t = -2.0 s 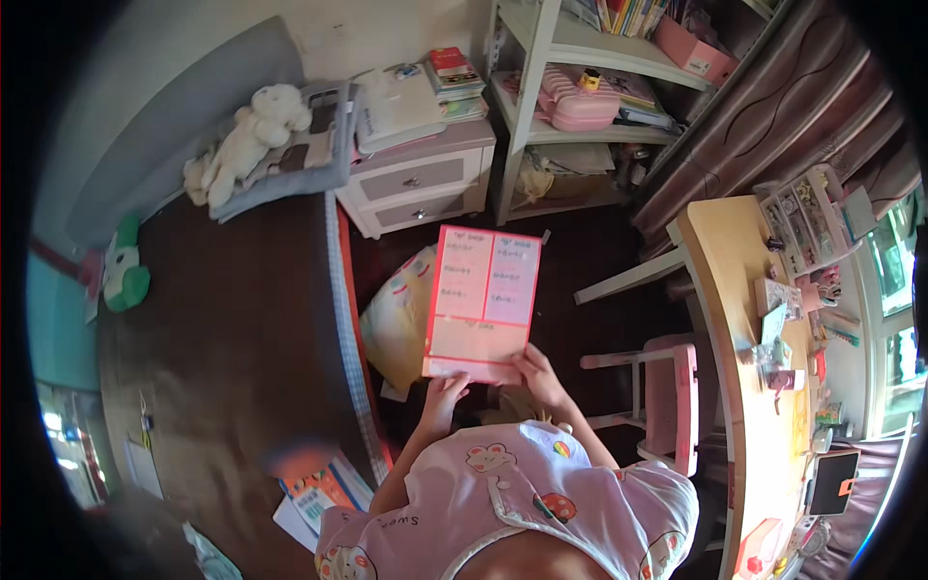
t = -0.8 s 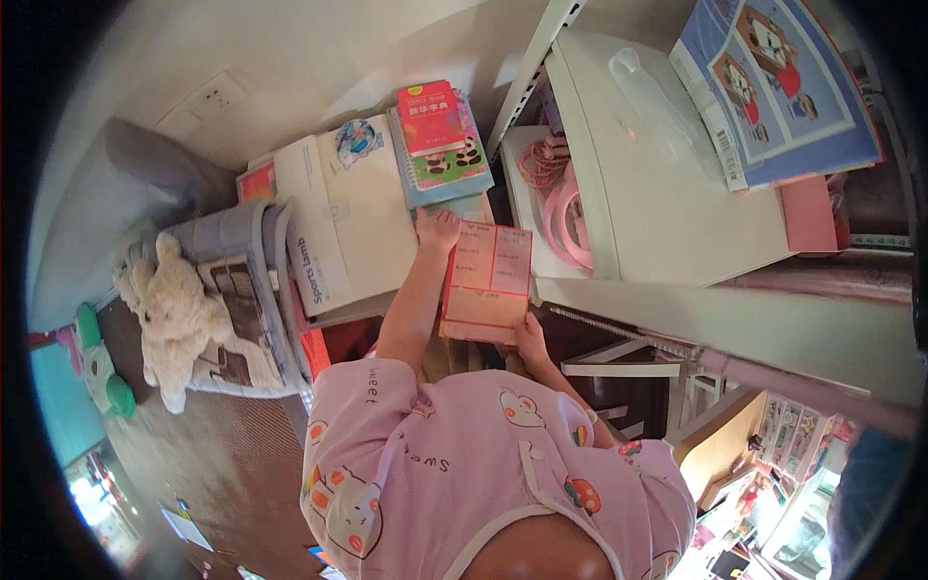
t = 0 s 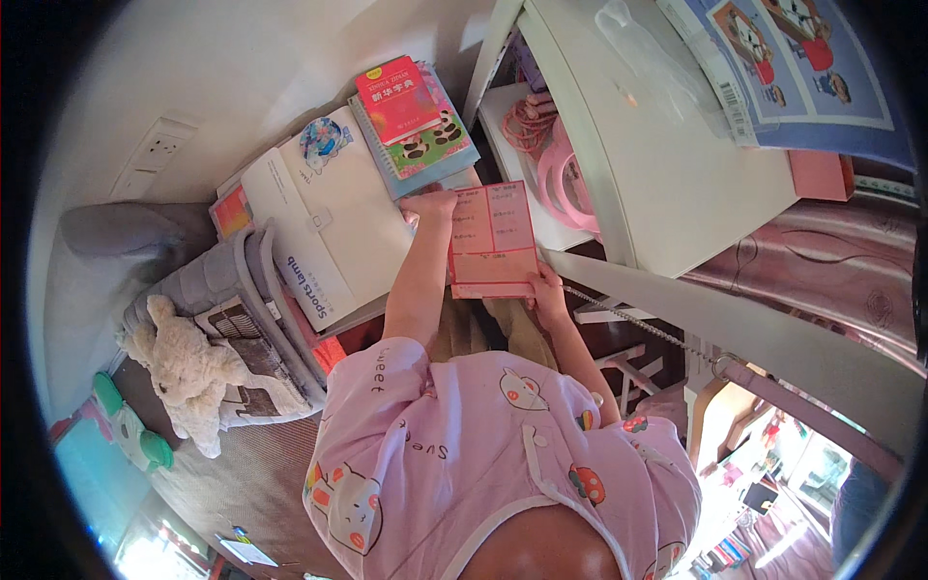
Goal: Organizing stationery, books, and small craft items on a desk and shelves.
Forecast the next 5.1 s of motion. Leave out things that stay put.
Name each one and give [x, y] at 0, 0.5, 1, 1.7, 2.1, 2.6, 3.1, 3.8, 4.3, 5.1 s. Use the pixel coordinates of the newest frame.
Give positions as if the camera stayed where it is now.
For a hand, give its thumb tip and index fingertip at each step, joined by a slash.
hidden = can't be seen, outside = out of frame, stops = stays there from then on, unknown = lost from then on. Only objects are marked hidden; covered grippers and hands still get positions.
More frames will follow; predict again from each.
pink notebook with red borders: [492, 239] [495, 242] [480, 231] [497, 249] [354, 230] [315, 221] [324, 217] stops
small green item: [427, 209] [427, 209] [427, 209] [427, 209] [427, 209] [440, 227] [455, 247] hidden hidden hidden
left hand: [397, 189]/[411, 173] [395, 182]/[424, 168] [386, 187]/[419, 174] [393, 185]/[412, 176] [355, 278]/[351, 264] [314, 255]/[273, 259] [439, 275]/[428, 236] [614, 367]/[623, 317] [589, 390]/[577, 357] [393, 242]/[399, 238]
right hand: [529, 274]/[523, 263] [531, 276]/[525, 263] [516, 261]/[511, 246] [541, 294]/[541, 273] [430, 253]/[424, 238] [427, 215]/[423, 197] [440, 254]/[458, 244] [795, 294]/[796, 286] [849, 132]/[863, 153] [491, 291]/[497, 292]

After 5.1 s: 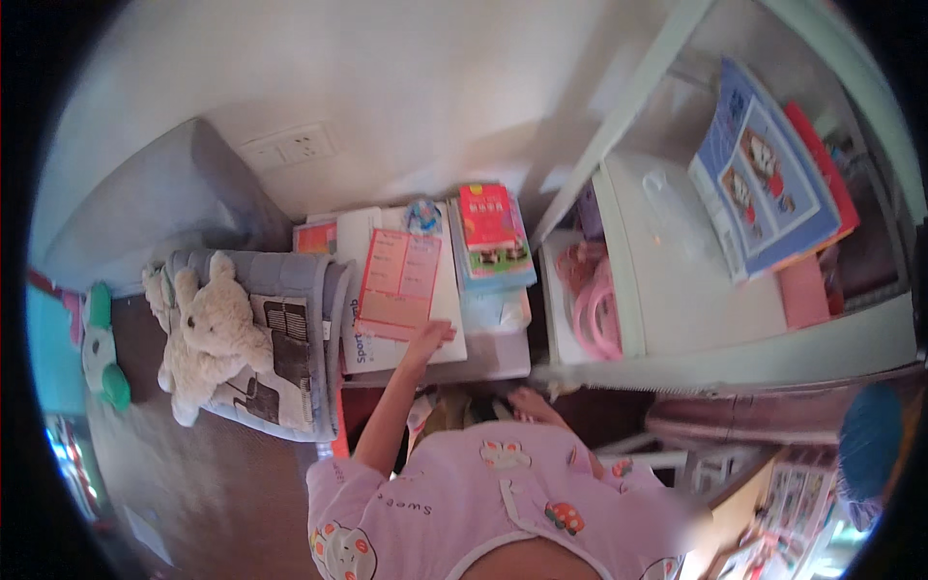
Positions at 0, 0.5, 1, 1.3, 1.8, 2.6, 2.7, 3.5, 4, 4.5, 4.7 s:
pink notebook with red borders: [399, 283] [399, 283] [399, 283] [399, 283] [399, 283] [399, 283] [399, 283] [383, 267] [513, 311] [496, 285] [495, 278]
stack of books topped by a red dictionary: [492, 236] [492, 236] [493, 237] [497, 237] [496, 227] [498, 221] [499, 222] [502, 223] [504, 224] [500, 220] [504, 216]
left hand: [450, 322]/[454, 322] [427, 327]/[436, 333] [481, 320]/[478, 311] [485, 313]/[480, 299] [484, 306]/[479, 295] [458, 218]/[476, 227] [464, 221]/[477, 230] [469, 223]/[478, 237] [472, 220]/[480, 237] [465, 215]/[479, 227] [468, 205]/[480, 221]
right hand: [509, 403]/[513, 406] [494, 320]/[486, 320] [522, 279]/[496, 291] [526, 280]/[501, 287] [523, 253]/[517, 263] [520, 242]/[510, 248] [507, 266]/[500, 268] [431, 284]/[430, 281] [528, 310]/[532, 313] [526, 243]/[532, 242] [518, 226]/[524, 226]

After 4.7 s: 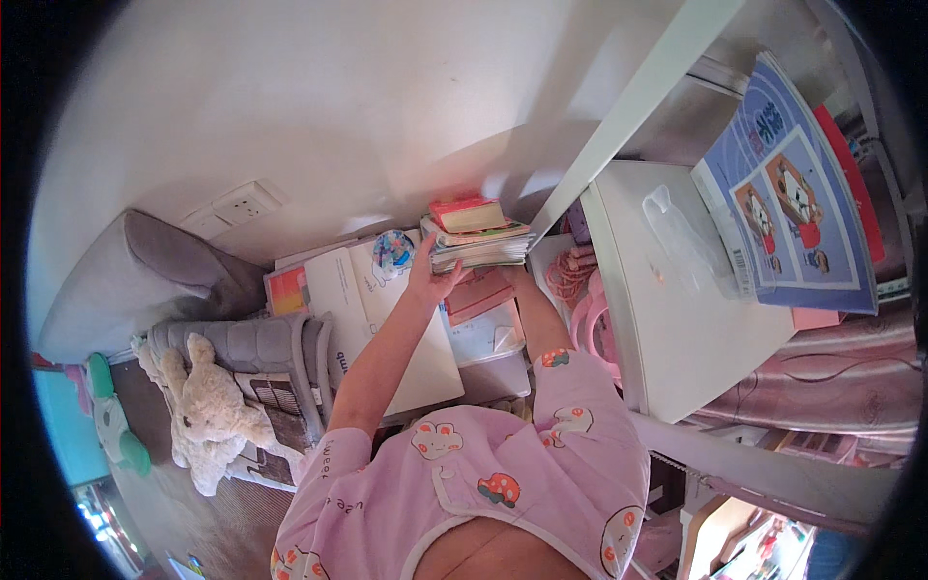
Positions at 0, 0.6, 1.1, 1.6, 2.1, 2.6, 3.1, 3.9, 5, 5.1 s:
stack of books topped by a red dictionary: [476, 235] [470, 250] [468, 257] [473, 246] [476, 251] stops
clear plastic bag: [684, 242] [684, 242] [684, 242] [684, 242] [684, 242] [684, 242] [681, 222] [495, 399] [480, 402] [478, 395]
left hand: [433, 234]/[450, 243] [433, 266]/[443, 271] [453, 285]/[454, 283] [468, 279]/[447, 288] [486, 311]/[494, 277] [585, 246]/[587, 231] [650, 267]/[673, 231] [497, 405]/[505, 366] [441, 409]/[472, 368] [442, 394]/[464, 375]
right hand: [494, 230]/[501, 227] [484, 249]/[489, 246] [506, 331]/[519, 323] [518, 393]/[527, 381] [724, 395]/[723, 382] [655, 268]/[658, 261] [763, 417]/[759, 413] [548, 389]/[543, 381] [534, 393]/[524, 389] [532, 382]/[519, 381]

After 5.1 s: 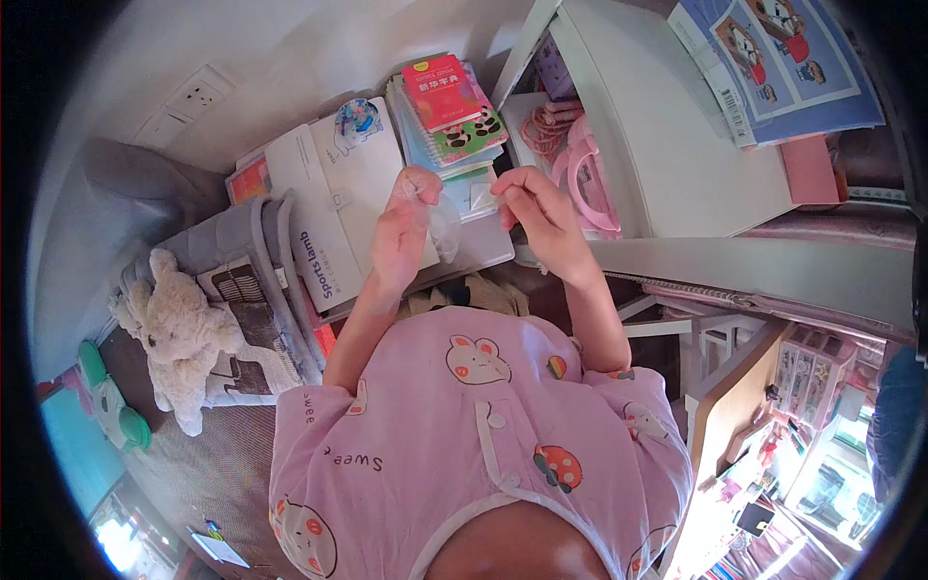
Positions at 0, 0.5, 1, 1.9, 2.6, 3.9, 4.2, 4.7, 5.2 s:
clear plastic bag: [448, 217] [452, 204] [456, 221] [478, 200] [486, 201] [628, 394] [668, 441] [755, 388] [780, 344]
left hand: [403, 209]/[430, 194] [444, 229]/[453, 195] [454, 214]/[449, 208] [418, 194]/[414, 197] [466, 210]/[464, 211] [634, 397]/[626, 392] [673, 444]/[670, 438] [765, 382]/[765, 376] [785, 334]/[786, 331]
right hand: [510, 197]/[495, 197] [494, 213]/[476, 208] [480, 205]/[489, 197] [528, 194]/[539, 198] [527, 214]/[520, 191] [622, 400]/[618, 390] [661, 447]/[662, 441] [743, 408]/[745, 406] [773, 359]/[776, 358]

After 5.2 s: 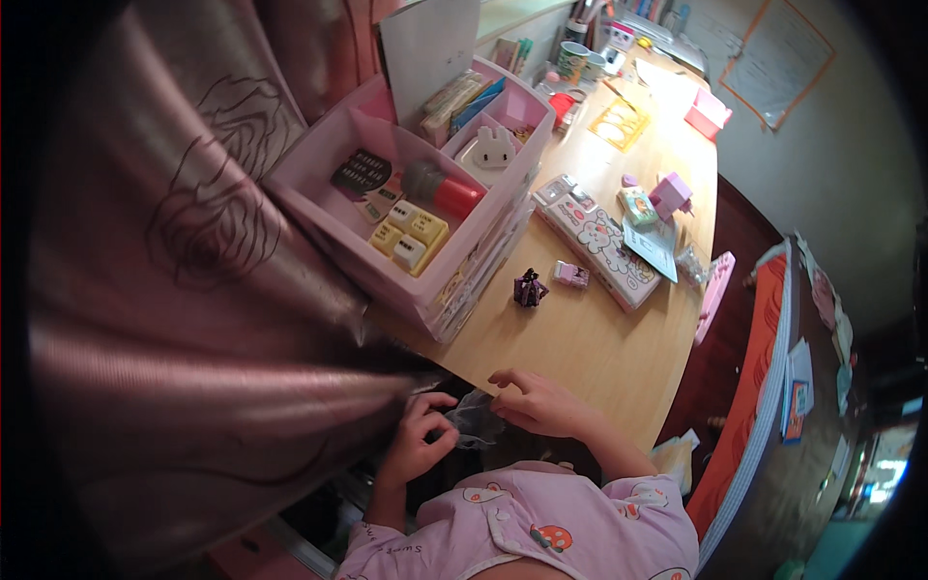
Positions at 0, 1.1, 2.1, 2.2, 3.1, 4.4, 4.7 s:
clear plastic bag: [473, 419] [564, 246] [559, 334] [547, 333] [546, 317] [569, 305] [556, 309]
left hand: [456, 436]/[448, 433] [528, 226]/[537, 204] [555, 356]/[543, 373] [544, 356]/[530, 366] [552, 303]/[560, 295] [547, 303]/[569, 286] [555, 323]/[555, 315]
right hand: [506, 415]/[500, 408] [579, 211]/[577, 214] [593, 265]/[575, 299] [604, 252]/[585, 281] [554, 348]/[556, 344] [572, 305]/[576, 299] [567, 312]/[566, 310]

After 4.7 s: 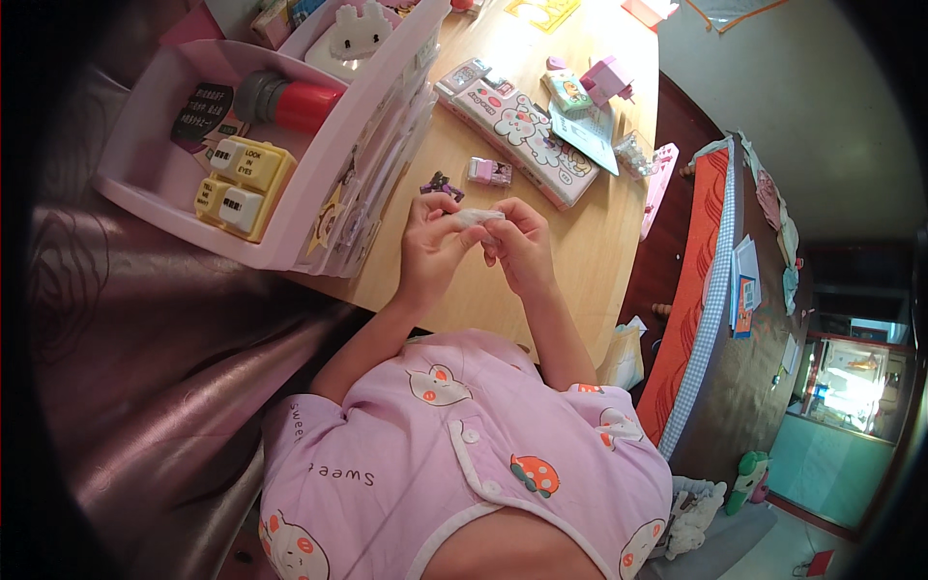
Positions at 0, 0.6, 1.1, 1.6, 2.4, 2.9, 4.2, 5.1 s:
clear plastic bag: [477, 217] [468, 224] [441, 215] [395, 188] [374, 186] [395, 171] [397, 185] [464, 207]
translucent organizer drawer: hidden hidden [375, 231] [375, 231] [375, 231] [375, 231] [409, 152] [432, 196]
left hand: [478, 235]/[477, 224] [445, 233]/[442, 220] outside outside outside outside [357, 175]/[369, 129] [365, 171]/[368, 128]
right hand: [491, 220]/[489, 217] [491, 220]/[484, 219] [465, 208]/[461, 187] [413, 179]/[387, 145] [399, 166]/[390, 178] [411, 172]/[406, 185] [407, 170]/[400, 185] [458, 198]/[450, 198]

